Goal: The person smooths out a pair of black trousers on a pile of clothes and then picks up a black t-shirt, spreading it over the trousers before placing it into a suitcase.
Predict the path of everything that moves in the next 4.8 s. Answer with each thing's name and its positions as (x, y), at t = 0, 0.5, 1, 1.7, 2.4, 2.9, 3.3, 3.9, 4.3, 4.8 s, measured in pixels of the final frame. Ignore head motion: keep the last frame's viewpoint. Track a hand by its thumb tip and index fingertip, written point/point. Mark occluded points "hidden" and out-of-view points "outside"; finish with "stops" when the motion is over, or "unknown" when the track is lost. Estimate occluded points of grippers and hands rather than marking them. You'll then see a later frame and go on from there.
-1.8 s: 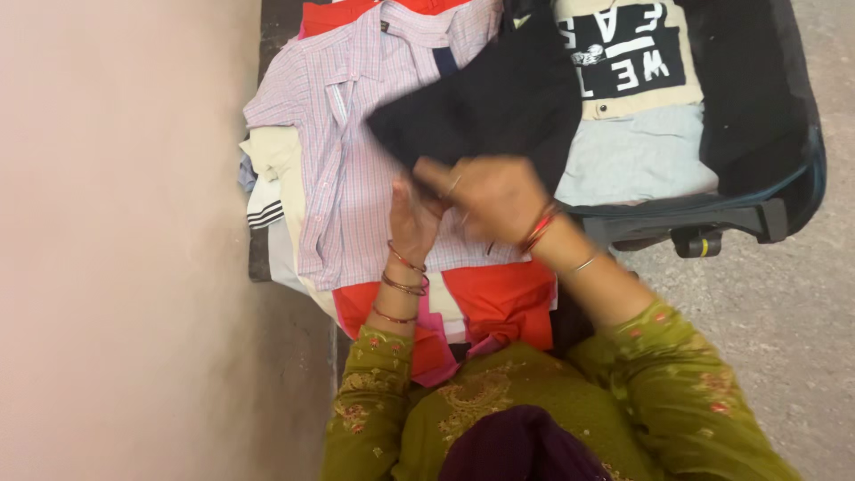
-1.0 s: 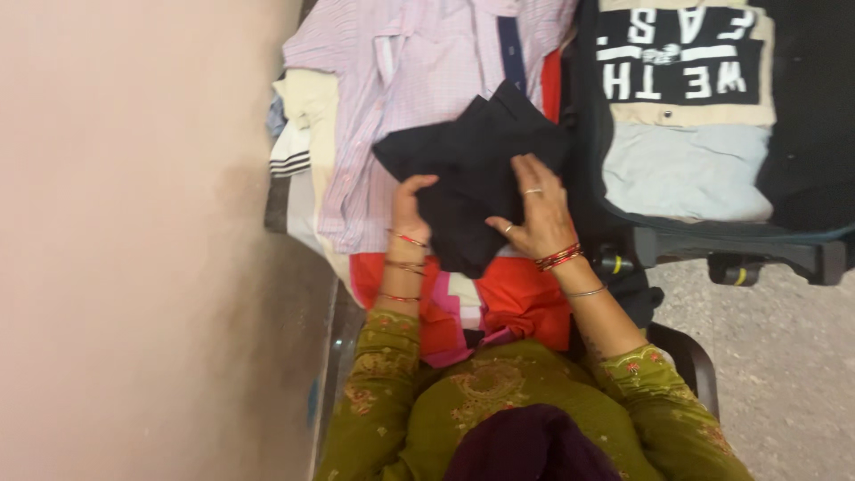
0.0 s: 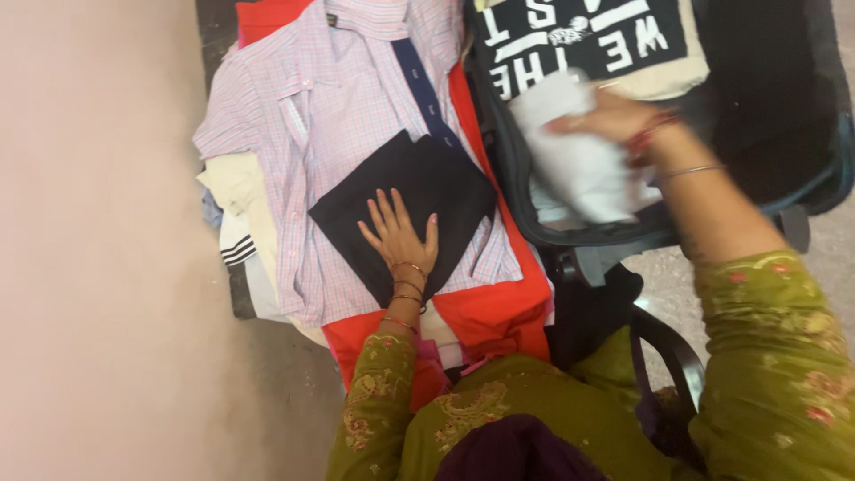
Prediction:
black trousers: (407, 203) (405, 204) (404, 201) (400, 211) (391, 229) (392, 242) (399, 243) (397, 237) (335, 177) (367, 196)
folded pale blue garment: (581, 150) (640, 146) (625, 169) stops
cream shirt with black lettered panel: (581, 37) (581, 37) (568, 15) (572, 42) stops
left hand: (433, 216)/(392, 192) (431, 216)/(390, 191) (430, 214)/(389, 186) (425, 217)/(385, 189) (362, 247)/(340, 235) (440, 302)/(433, 301) (428, 250)/(417, 242) (327, 261)/(344, 247) (239, 276)/(240, 242) (336, 263)/(286, 283)
right hand: (552, 133)/(580, 102) (682, 93)/(751, 17) outside (528, 151)/(541, 73) (436, 234)/(451, 186) (461, 260)/(473, 222) (471, 277)/(474, 263) (459, 249)/(449, 237) (473, 170)/(468, 149) (480, 214)/(494, 200)

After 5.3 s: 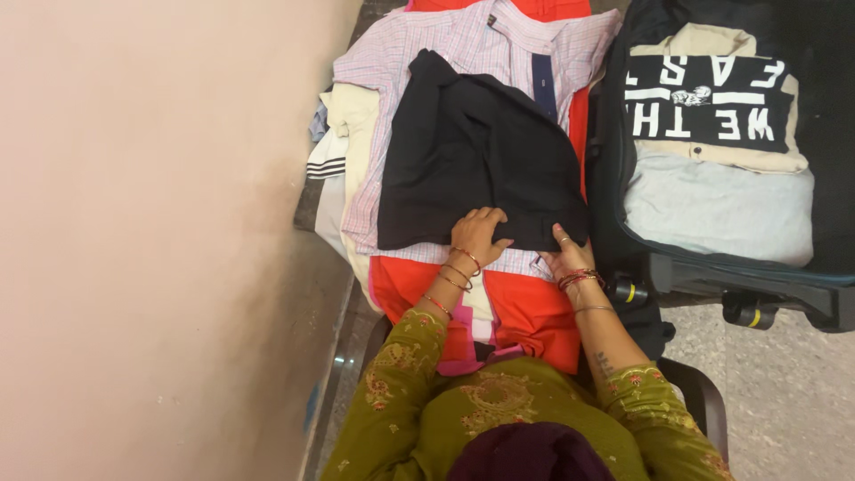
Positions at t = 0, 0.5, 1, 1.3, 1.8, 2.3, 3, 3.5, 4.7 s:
left hand: (510, 241)/(503, 221) (509, 226)/(503, 223) (472, 197)/(467, 197) (497, 234)/(478, 219) (475, 211)/(465, 225) (473, 205)/(467, 218) (478, 211)/(468, 225) (473, 200)/(466, 214) (485, 230)/(463, 232)
right hand: (554, 228)/(572, 217) (530, 234)/(543, 230) (534, 238)/(535, 242) (535, 236)/(535, 240) (530, 236)/(531, 239) (529, 232)/(531, 248) (488, 232)/(480, 222) (489, 249)/(483, 246) (485, 226)/(485, 222)

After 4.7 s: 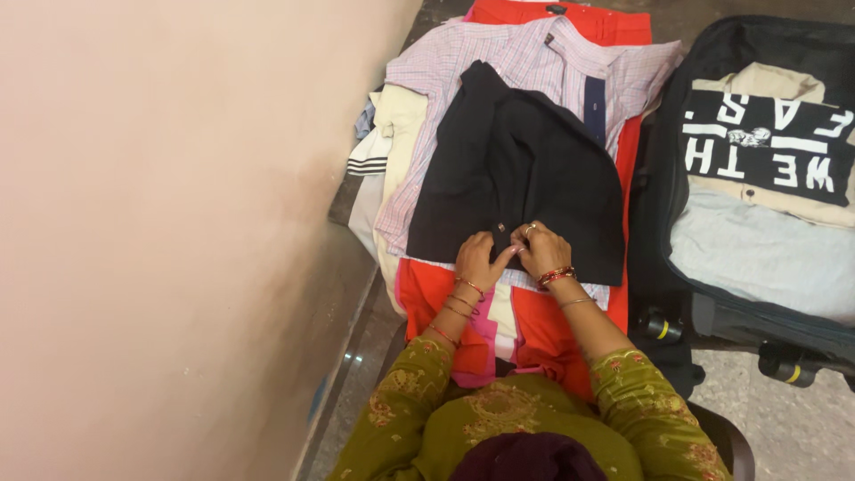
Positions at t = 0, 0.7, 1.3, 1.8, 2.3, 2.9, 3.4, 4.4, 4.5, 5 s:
black trousers: (518, 180) (516, 179) (513, 187) (514, 190) (517, 190) (516, 206) (526, 217) (576, 324) (589, 352) (592, 331)
left hand: (515, 248)/(493, 247) (500, 249)/(491, 247) (504, 276)/(498, 230) (499, 254)/(487, 262) (480, 257)/(487, 268) (516, 276)/(540, 247) (536, 338)/(552, 314) (387, 305)/(378, 307) (388, 348)/(377, 327) (435, 317)/(445, 292)
right hand: (515, 245)/(516, 241) (536, 190)/(539, 192) (527, 277)/(529, 226) (528, 285)/(534, 241) (538, 254)/(536, 236) (588, 234)/(572, 236) (526, 281)/(542, 232) (754, 268)/(748, 266) (758, 262)/(753, 259) (780, 297)/(736, 298)

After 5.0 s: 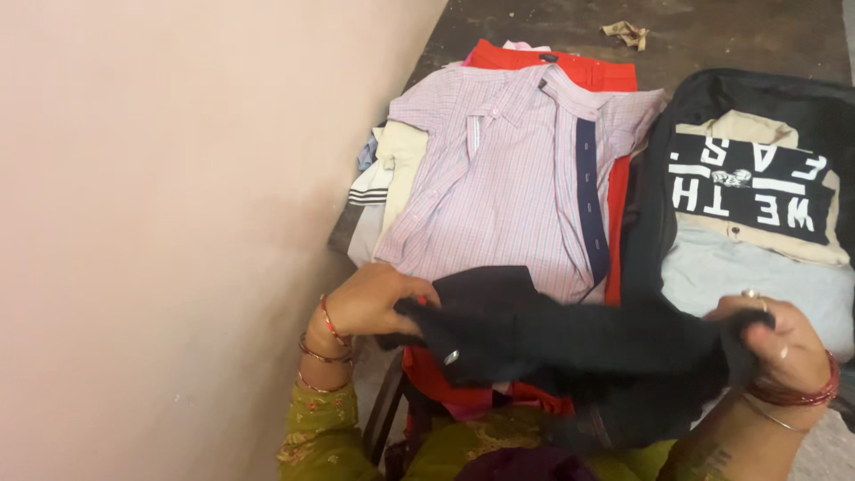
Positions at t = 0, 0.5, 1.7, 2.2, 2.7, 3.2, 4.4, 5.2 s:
black trousers: (574, 347) (518, 217) (514, 202) (516, 201) (515, 217) (519, 221) (516, 218) (510, 217)
left hand: (422, 331)/(433, 307) (504, 202)/(465, 154) (475, 299)/(458, 282) (437, 229)/(446, 209) (472, 267)/(473, 263) (436, 252)/(409, 240) (461, 156)/(428, 148) (450, 148)/(433, 137)
right hand: (752, 316)/(713, 318) (559, 250)/(608, 207) (516, 277)/(516, 272) (604, 223)/(603, 242) (541, 274)/(563, 235) (571, 282)/(596, 254) (568, 171)/(614, 151) (565, 163)/(596, 139)

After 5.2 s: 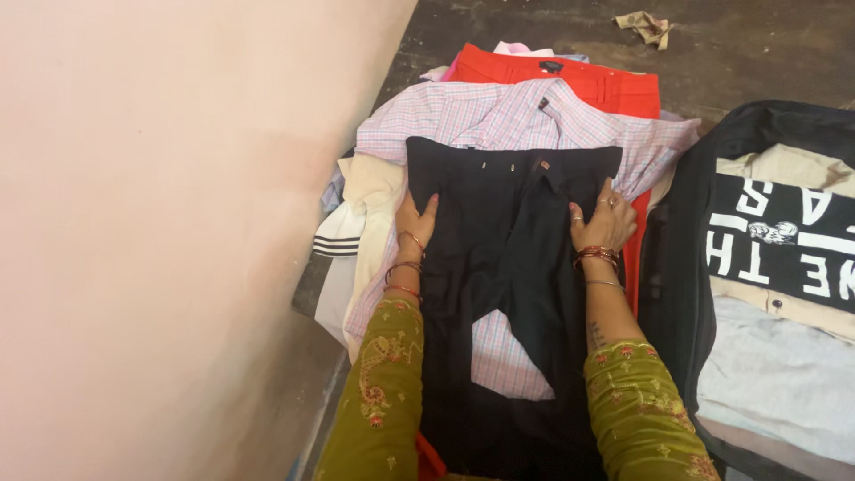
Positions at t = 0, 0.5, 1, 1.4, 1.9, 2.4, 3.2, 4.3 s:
black trousers: (510, 274) (508, 272) (506, 272) (501, 280) (496, 285) (501, 285) (530, 193) (527, 232)
left hand: (436, 193)/(415, 177) (432, 195)/(420, 183) (431, 197)/(420, 189) (441, 201)/(419, 189) (441, 195)/(434, 179) (439, 216)/(426, 196) (498, 182)/(481, 143) (507, 380)/(460, 313)
right hand: (573, 206)/(610, 179) (571, 206)/(606, 180) (575, 203)/(604, 181) (580, 201)/(604, 186) (604, 198)/(613, 192) (588, 215)/(611, 184) (544, 189)/(580, 153) (541, 361)/(550, 323)

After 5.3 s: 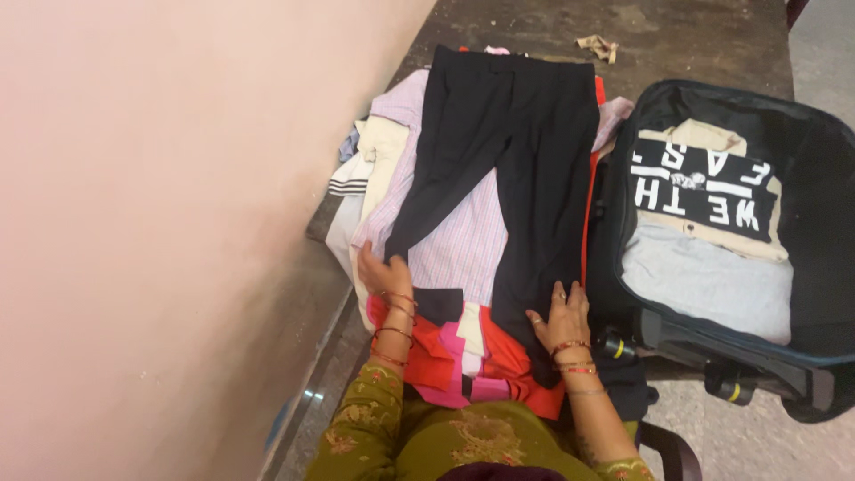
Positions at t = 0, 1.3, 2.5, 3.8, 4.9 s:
black trousers: (508, 174) (505, 174) (507, 176) (502, 188) (491, 185)
left hand: (391, 256)/(370, 240) (502, 286)/(510, 271) (395, 243)/(397, 226) (412, 256)/(403, 239) (427, 274)/(433, 263)
right hand: (529, 316)/(560, 283) (548, 300)/(545, 265) (500, 293)/(519, 258) (470, 254)/(476, 243) (472, 283)/(479, 277)

